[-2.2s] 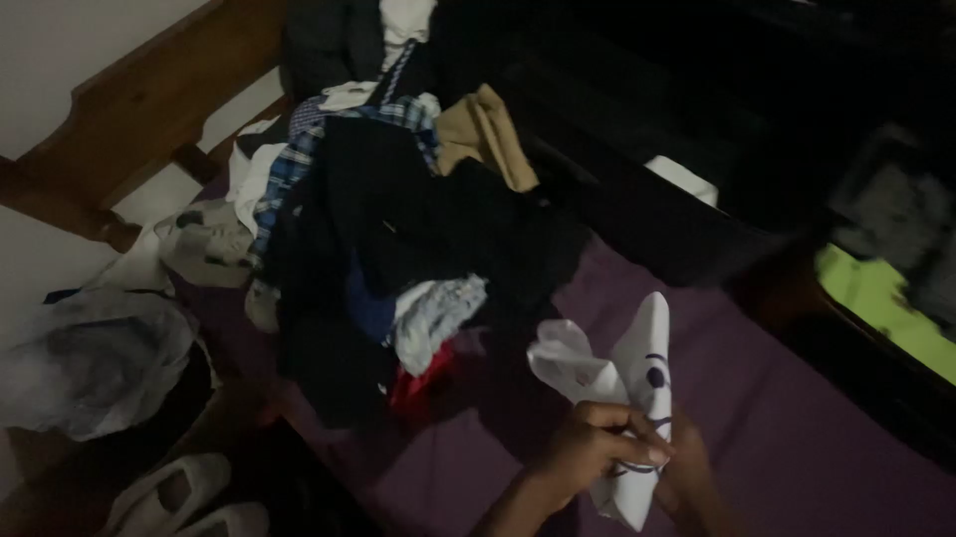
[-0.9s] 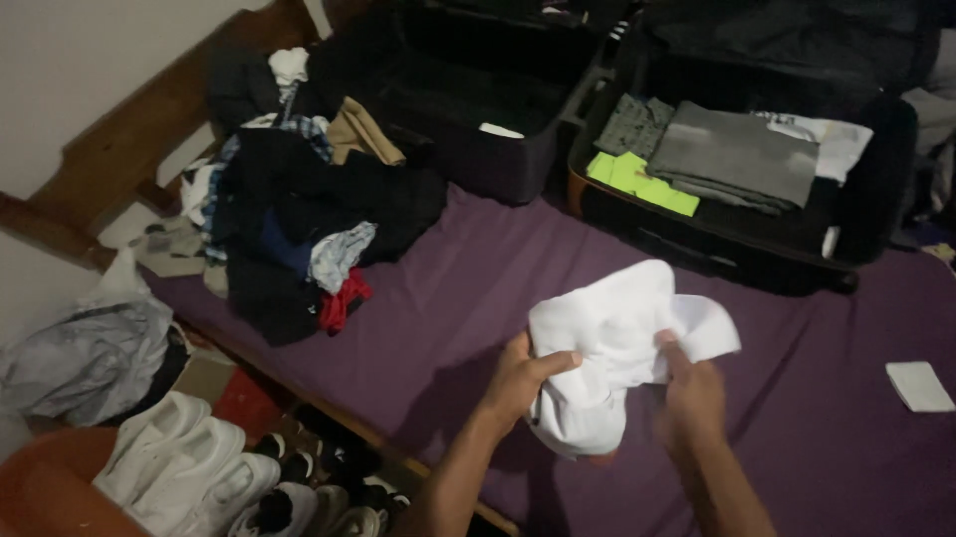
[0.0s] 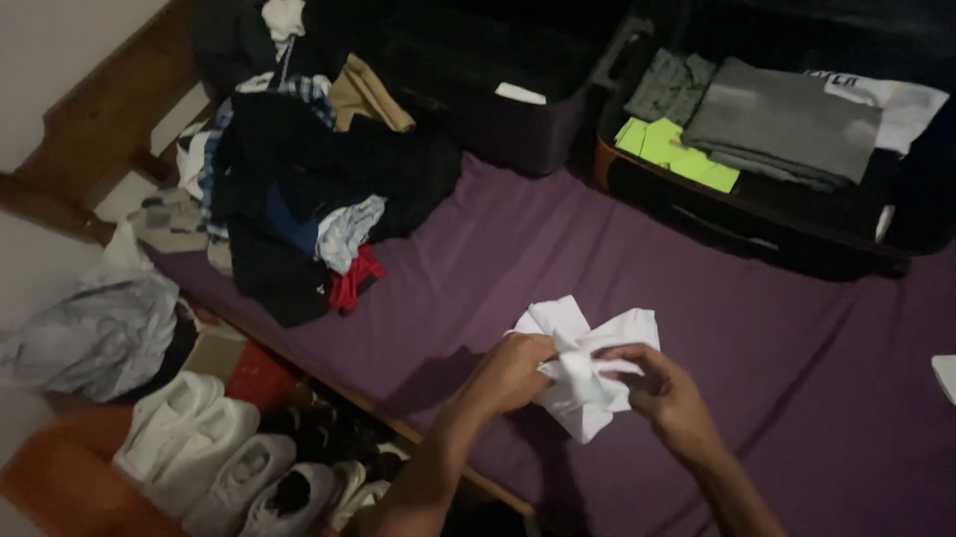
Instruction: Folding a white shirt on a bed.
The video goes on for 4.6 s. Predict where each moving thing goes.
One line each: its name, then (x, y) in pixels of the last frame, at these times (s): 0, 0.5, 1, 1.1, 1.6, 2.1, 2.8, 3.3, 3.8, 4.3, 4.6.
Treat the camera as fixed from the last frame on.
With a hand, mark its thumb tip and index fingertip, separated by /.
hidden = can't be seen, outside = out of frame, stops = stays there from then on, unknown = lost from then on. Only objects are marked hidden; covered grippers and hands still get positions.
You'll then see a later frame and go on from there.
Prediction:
white polo shirt: (583, 365) (584, 385) (625, 390) (597, 387) (563, 439) (532, 420) (538, 378) (563, 382) (601, 398) (580, 385) (533, 319)
left hand: (549, 374)/(552, 364) (530, 394)/(568, 378) (549, 392)/(520, 368) (578, 398)/(530, 385) (546, 446)/(546, 415) (496, 421)/(508, 412) (493, 370)/(502, 384) (542, 382)/(521, 393) (557, 406)/(538, 399) (484, 427)/(463, 395) (425, 321)/(383, 311)
right hand: (630, 404)/(605, 361) (629, 382)/(627, 374) (684, 361)/(679, 368) (646, 378)/(641, 389) (599, 412)/(583, 393) (565, 355)/(557, 342) (566, 306)/(570, 292) (570, 344)/(571, 322) (675, 289)/(665, 285) (635, 272)/(626, 262) (542, 178)/(550, 146)

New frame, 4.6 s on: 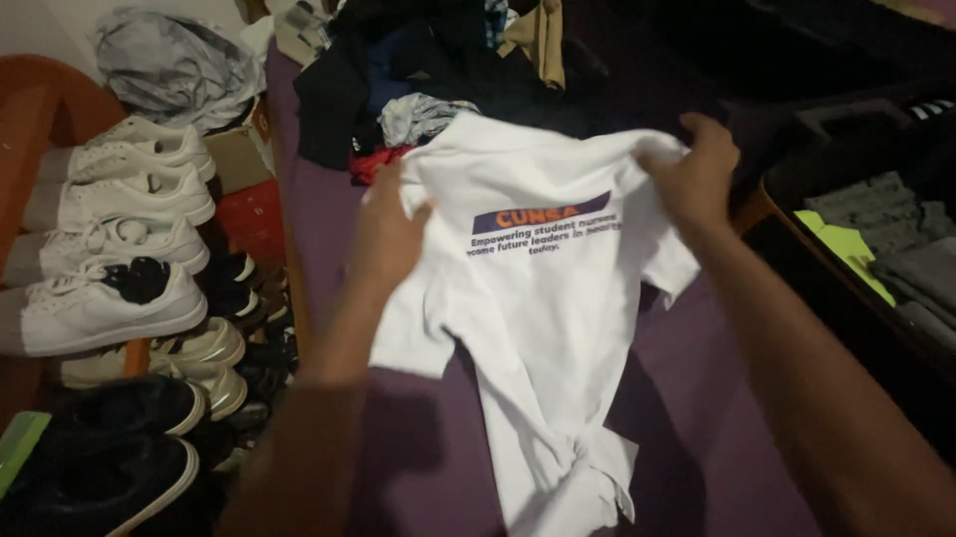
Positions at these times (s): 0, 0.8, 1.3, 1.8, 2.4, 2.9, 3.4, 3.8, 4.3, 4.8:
white polo shirt: (538, 298) (525, 323) (523, 327) (526, 328) (529, 316) (531, 334) (529, 337) (528, 334) (526, 338) (536, 344)
left hand: (429, 201)/(397, 161) (535, 397)/(510, 393) (499, 394)/(500, 392) (512, 391)/(500, 409) (510, 391)/(504, 416) (513, 412)/(502, 434) (434, 379)/(448, 379) (493, 415)/(483, 429) (450, 392)/(440, 420) (443, 395)/(405, 362)
right hand: (649, 159)/(678, 136) (546, 396)/(554, 378) (579, 367)/(567, 377) (570, 377)/(565, 395) (574, 362)/(568, 383) (578, 398)/(595, 393) (632, 385)/(618, 381) (566, 415)/(554, 411) (612, 392)/(603, 385) (709, 371)/(705, 349)

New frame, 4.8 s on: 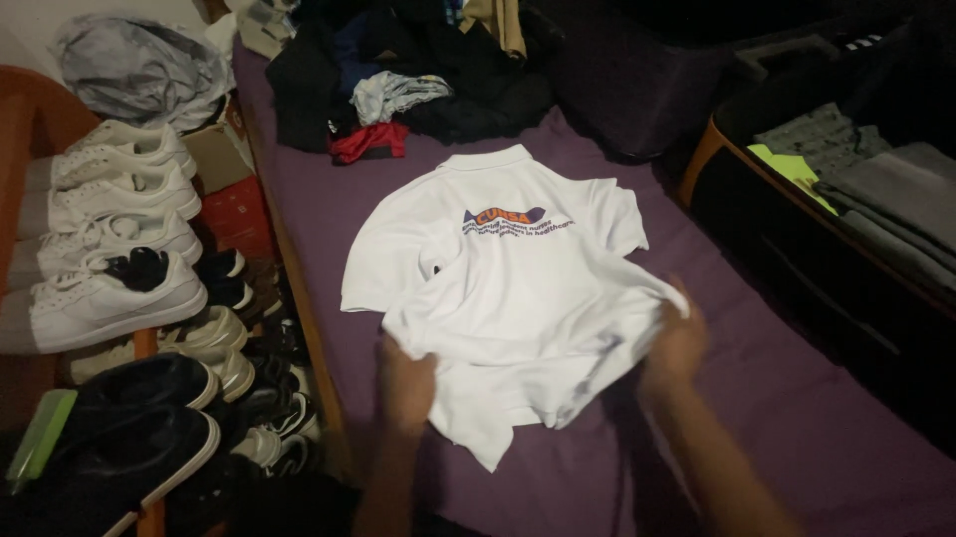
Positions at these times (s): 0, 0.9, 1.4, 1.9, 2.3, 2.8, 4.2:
white polo shirt: (515, 298) (526, 333) (495, 343) (514, 351) (524, 349) (513, 372) (515, 372)
left hand: (434, 356)/(395, 331) (527, 386)/(533, 359) (462, 344)/(451, 336) (511, 361)/(500, 335) (513, 356)/(518, 343) (465, 352)/(457, 372) (500, 325)/(495, 321)
right hand: (674, 302)/(670, 284) (566, 321)/(560, 319) (519, 349)/(496, 340) (537, 312)/(522, 312) (586, 278)/(565, 271) (531, 318)/(530, 299) (514, 320)/(512, 323)

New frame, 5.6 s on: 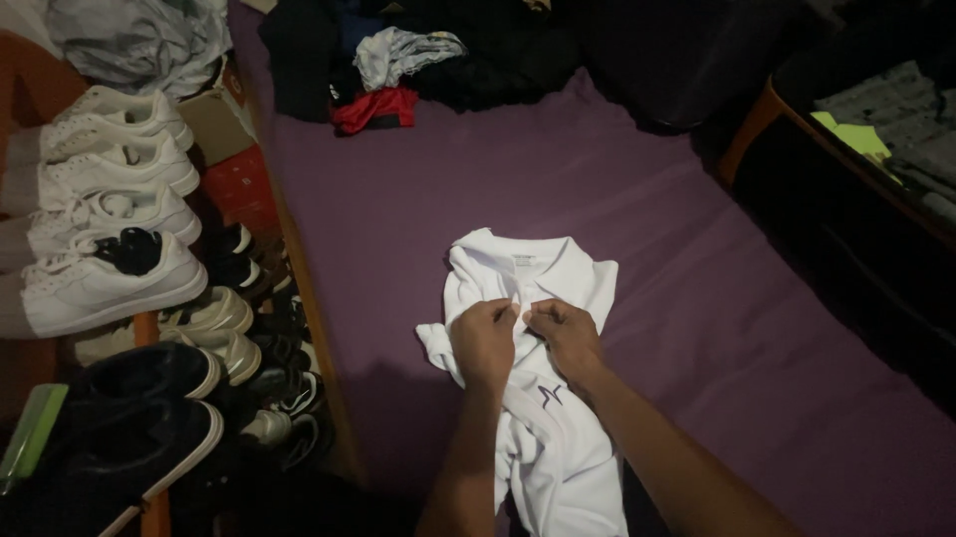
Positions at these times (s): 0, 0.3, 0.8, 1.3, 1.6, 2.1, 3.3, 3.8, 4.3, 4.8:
white polo shirt: (530, 373) (533, 373) (530, 373) (525, 374) (523, 375) (525, 374) (526, 369) (523, 313) (516, 285) (517, 289)
left hand: (515, 306)/(507, 303) (516, 306)/(506, 299) (523, 319)/(507, 316) (509, 294)/(500, 294) (521, 325)/(510, 321) (510, 326)/(503, 319) (512, 326)/(432, 293) (444, 219)/(422, 174) (516, 327)/(495, 347) (477, 307)/(481, 297)
right hand: (528, 314)/(523, 316) (528, 315)/(526, 316) (540, 303)/(536, 305) (516, 319)/(525, 333) (529, 327)/(527, 331) (528, 328)/(527, 327) (555, 319)/(568, 310) (634, 173)/(638, 146) (560, 312)/(552, 315) (555, 335)/(534, 332)

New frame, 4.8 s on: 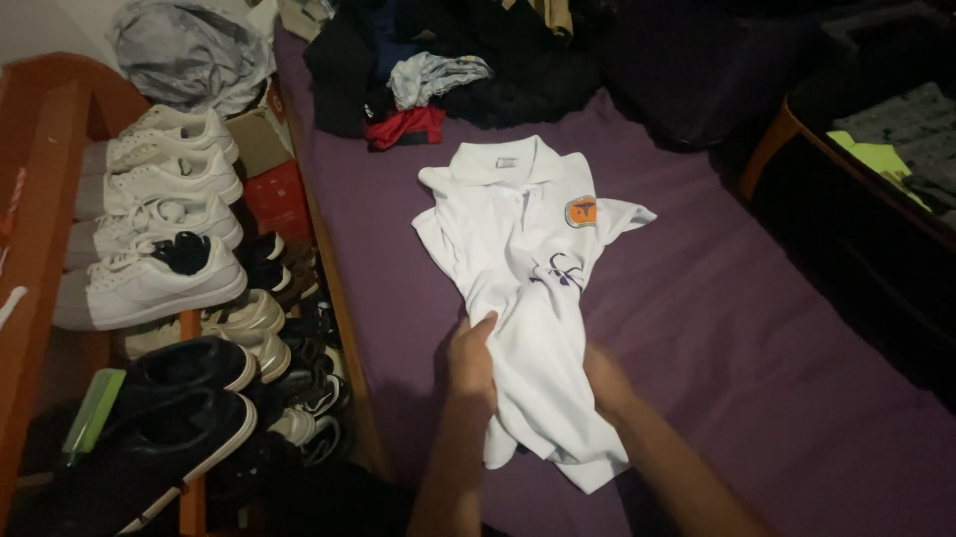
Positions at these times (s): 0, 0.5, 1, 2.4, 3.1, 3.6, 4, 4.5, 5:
white polo shirt: (530, 298) (526, 290) (513, 287) (510, 300) (508, 308) (514, 311) (503, 309) stops
left hand: (492, 314)/(496, 305) (410, 291)/(404, 296) (529, 317)/(502, 307) (533, 325)/(510, 309) (534, 353)/(527, 336) (540, 353)/(534, 343) (502, 327)/(496, 313) (529, 345)/(531, 295) (512, 337)/(533, 321)
right hand: (566, 343)/(546, 341) (634, 286)/(637, 285) (528, 351)/(517, 343) (530, 376)/(523, 385) (576, 295)/(572, 301) (594, 294)/(597, 309) (501, 372)/(503, 333) (555, 316)/(539, 316) (567, 320)/(551, 328)

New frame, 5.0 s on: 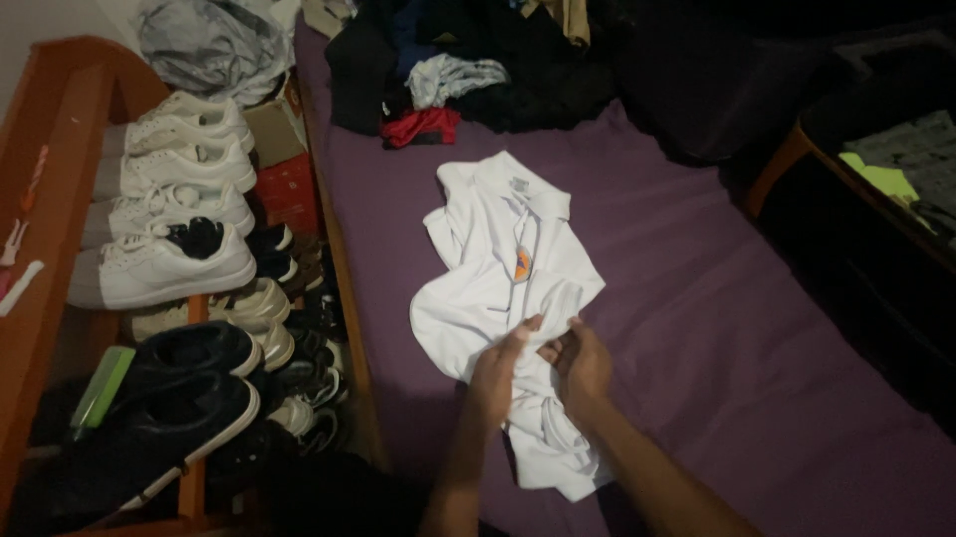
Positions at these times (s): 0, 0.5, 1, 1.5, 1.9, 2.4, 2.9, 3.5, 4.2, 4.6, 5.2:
white polo shirt: (511, 306) (509, 307) (507, 306) (506, 307) (508, 306) (508, 307) (508, 305) (509, 305) (530, 317) (546, 312) (532, 322)
left hand: (518, 334)/(540, 320) (552, 370)/(539, 321) (547, 355)/(528, 319) (511, 324)/(506, 322) (511, 317)/(516, 322) (506, 323)/(518, 327) (522, 340)/(529, 320) (531, 338)/(535, 326) (474, 339)/(476, 311) (537, 359)/(545, 343) (469, 314)/(474, 300)
right hand: (573, 321)/(557, 329) (565, 321)/(547, 324) (544, 313)/(542, 319) (549, 310)/(544, 315) (553, 306)/(543, 323) (569, 304)/(555, 331) (573, 305)/(549, 321) (578, 303)/(548, 318) (642, 269)/(661, 261) (542, 313)/(534, 276) (541, 341)/(527, 322)

